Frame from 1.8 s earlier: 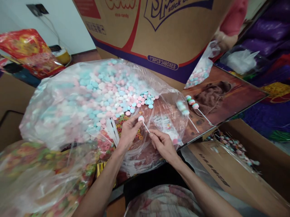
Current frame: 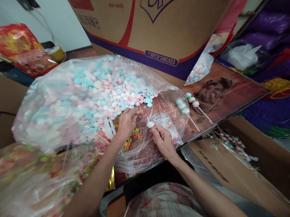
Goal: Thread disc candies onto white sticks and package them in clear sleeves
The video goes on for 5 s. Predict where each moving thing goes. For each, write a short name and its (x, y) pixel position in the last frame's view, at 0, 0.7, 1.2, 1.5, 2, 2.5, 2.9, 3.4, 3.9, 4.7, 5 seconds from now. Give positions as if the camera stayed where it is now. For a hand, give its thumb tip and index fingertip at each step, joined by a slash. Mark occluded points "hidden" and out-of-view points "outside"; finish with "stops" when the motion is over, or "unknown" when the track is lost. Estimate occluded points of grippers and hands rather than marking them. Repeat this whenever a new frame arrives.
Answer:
blue and white disc candy: hidden hidden hidden hidden hidden hidden (144, 99) (141, 113) (142, 115) (150, 122) (147, 119)
left hand: (136, 116)/(139, 112) (144, 117)/(143, 116) (148, 123)/(143, 118) (156, 120)/(152, 118) (145, 104)/(149, 101) (142, 106)/(143, 101) (143, 104)/(148, 102) (144, 116)/(142, 111) (141, 117)/(144, 113) (147, 123)/(152, 119) (145, 120)/(148, 116)
right hand: (152, 128)/(150, 134) (150, 130)/(148, 135) (150, 131)/(151, 138) (155, 126)/(157, 135) (156, 125)/(155, 132) (155, 126)/(155, 132) (155, 125)/(155, 133) (151, 129)/(148, 133) (150, 129)/(148, 134) unknown

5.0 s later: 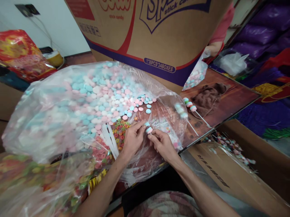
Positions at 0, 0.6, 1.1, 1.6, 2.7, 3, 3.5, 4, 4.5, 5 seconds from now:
white candy stick: (150, 131) (150, 132) (150, 133) (149, 134) (148, 135) (151, 136) (158, 131) (158, 129) (159, 129) (155, 131)
pink and blue disc candy: (149, 130) (149, 130) (149, 131) (147, 131) (146, 133) (149, 133) (157, 128) (157, 127) (158, 127) (154, 129)
blue and white disc candy: (147, 124) (144, 124) (145, 125) (142, 124) (141, 127) (145, 129) (154, 122) (154, 121) (155, 120) (151, 122)
yellow ring candy: hidden hidden (133, 125) (134, 119) (137, 124) (143, 128) (153, 118) (153, 117) (153, 116) (149, 118)
blue and white disc candy: hidden hidden hidden hidden hidden hidden hidden hidden (149, 106) (142, 111)
left hand: (145, 125)/(148, 121) (127, 117)/(129, 120) (133, 128)/(136, 126) (135, 118)/(135, 119) (141, 124)/(138, 118) (145, 127)/(142, 123) (147, 109)/(148, 110) (146, 107)/(149, 102) (148, 108)/(152, 106) (146, 114)/(145, 108)
right hand: (149, 134)/(151, 141) (152, 135)/(150, 142) (151, 136)/(152, 144) (151, 136)/(149, 143) (150, 137)/(152, 146) (151, 137)/(153, 145) (157, 131)/(156, 139) (158, 130)/(156, 137) (158, 131)/(157, 138) (156, 132)/(156, 141)

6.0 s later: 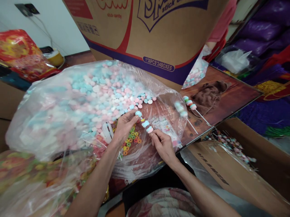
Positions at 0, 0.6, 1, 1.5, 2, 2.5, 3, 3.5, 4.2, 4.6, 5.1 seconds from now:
white candy stick: (151, 131) (151, 131) (152, 132) (153, 132) (153, 131) (154, 131) (162, 131) (196, 111) (192, 126) stops
pink and blue disc candy: (150, 129) (149, 130) (150, 129) (151, 129) (152, 129) (156, 127) (163, 127) (193, 108) (181, 116) hidden hidden
blue and white disc candy: (145, 124) (145, 124) (147, 124) (149, 125) (149, 124) (153, 122) (160, 121) (191, 104) (178, 112) hidden hidden
yellow ring candy: (143, 120) (143, 120) (145, 120) (148, 122) (147, 121) (150, 120) (156, 119) (190, 101) hidden hidden hidden
blue and white disc candy: (138, 114) (140, 116) (144, 117) (147, 120) (147, 118) (151, 118) (157, 117) (188, 99) (175, 107) hidden hidden
white candy stick: hidden hidden hidden hidden hidden hidden hidden hidden (107, 132) (125, 135) (146, 127)
left hand: (141, 116)/(139, 111) (141, 115)/(140, 112) (143, 118)/(144, 115) (147, 120)/(149, 118) (145, 118)/(146, 115) (147, 121)/(147, 117) (153, 121)/(152, 114) (122, 123)/(123, 124) (90, 137)/(92, 133) (116, 128)/(119, 125) (127, 115)/(131, 112)
right hand: (151, 133)/(152, 141) (151, 133)/(152, 141) (152, 132)/(153, 141) (153, 132)/(154, 140) (154, 134)/(152, 140) (156, 132)/(155, 139) (164, 132)/(160, 137) (196, 112)/(193, 112) (112, 143)/(108, 142) (132, 143)/(129, 143) (153, 133)/(156, 140)

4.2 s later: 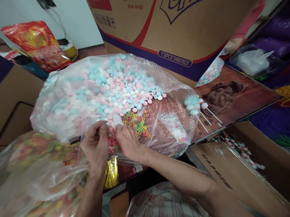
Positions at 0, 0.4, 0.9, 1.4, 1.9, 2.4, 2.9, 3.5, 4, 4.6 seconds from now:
white candy stick: (118, 122) (136, 126) (156, 120) (155, 122) (155, 123) (157, 121) (157, 121) (155, 122) (154, 122) (167, 135)
pink and blue disc candy: hidden hidden hidden hidden hidden hidden (142, 108) (147, 110) (147, 112) (164, 122)
left hand: (106, 124)/(107, 121) (128, 118)/(131, 116) (137, 108)/(140, 106) (139, 102)/(141, 103) (141, 104)/(141, 101) (140, 108)/(143, 106) (141, 109)/(144, 106) (149, 111)/(148, 108) (149, 113)/(151, 112) (160, 122)/(167, 119)
right hand: (123, 133)/(118, 132) (142, 134)/(139, 134) (163, 127)/(165, 134) (162, 128)/(163, 134) (162, 128)/(162, 134) (163, 127)/(161, 133) (163, 127)/(161, 132) (161, 129)/(159, 133) (160, 129)/(156, 130) (164, 126)/(163, 131)

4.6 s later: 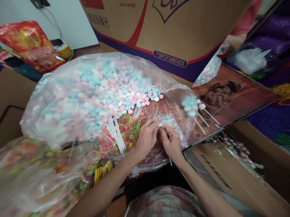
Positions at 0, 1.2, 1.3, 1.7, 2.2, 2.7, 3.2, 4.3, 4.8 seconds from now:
white candy stick: (164, 139) (152, 128) (152, 128) (154, 127) (153, 127) (157, 128) (158, 126) (162, 124) (163, 124)
pink and blue disc candy: (160, 125) (147, 122) (147, 123) (149, 122) (148, 121) (154, 123) (157, 124) (161, 122) (162, 121)
red ring candy: hidden (141, 115) (142, 116) (142, 114) (143, 115) (151, 121) (154, 121) (160, 118) (161, 118)
pink and white disc candy: hidden hidden hidden hidden hidden hidden hidden (149, 97) (151, 115)
left hand: (156, 125)/(163, 122) (145, 114)/(144, 114) (145, 114)/(144, 114) (144, 113)/(143, 114) (145, 114)/(145, 115) (154, 119)/(154, 121) (140, 108)/(142, 112) (147, 102)/(150, 100) (151, 114)/(153, 118)
right hand: (161, 129)/(159, 135) (156, 132)/(151, 130) (155, 132)/(150, 132) (157, 131)/(153, 131) (157, 131)/(153, 132) (160, 131)/(160, 138) (160, 129)/(160, 136) (164, 127)/(164, 135) (165, 126)/(165, 135)

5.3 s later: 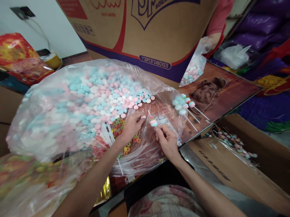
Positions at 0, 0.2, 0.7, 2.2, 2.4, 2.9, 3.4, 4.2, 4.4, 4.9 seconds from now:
white candy stick: (155, 125) (155, 126) (152, 127) (148, 130) (148, 131) (149, 131) (153, 129) stops
pink and blue disc candy: (154, 123) (154, 123) (150, 125) (146, 128) (146, 128) (147, 128) (151, 128) stops
red ring candy: (152, 119) (152, 120) (148, 121) (143, 124) (143, 125) (144, 125) (149, 125) stops
pink and white disc candy: (143, 117) (142, 118) (139, 116) (135, 116) (136, 116) (140, 118) (147, 123) stops
left hand: (144, 118)/(147, 118) (143, 118)/(147, 116) (141, 116)/(142, 113) (138, 117)/(137, 113) (137, 116)/(137, 113) (140, 118)/(141, 114) (148, 123)/(152, 119) (130, 130)/(135, 129) (130, 128)/(133, 128) (135, 128)/(139, 128)
right hand: (157, 128)/(158, 136) (157, 128)/(158, 137) (154, 129)/(155, 137) (151, 133)/(150, 138) (151, 133)/(149, 137) (151, 133)/(152, 139) stops

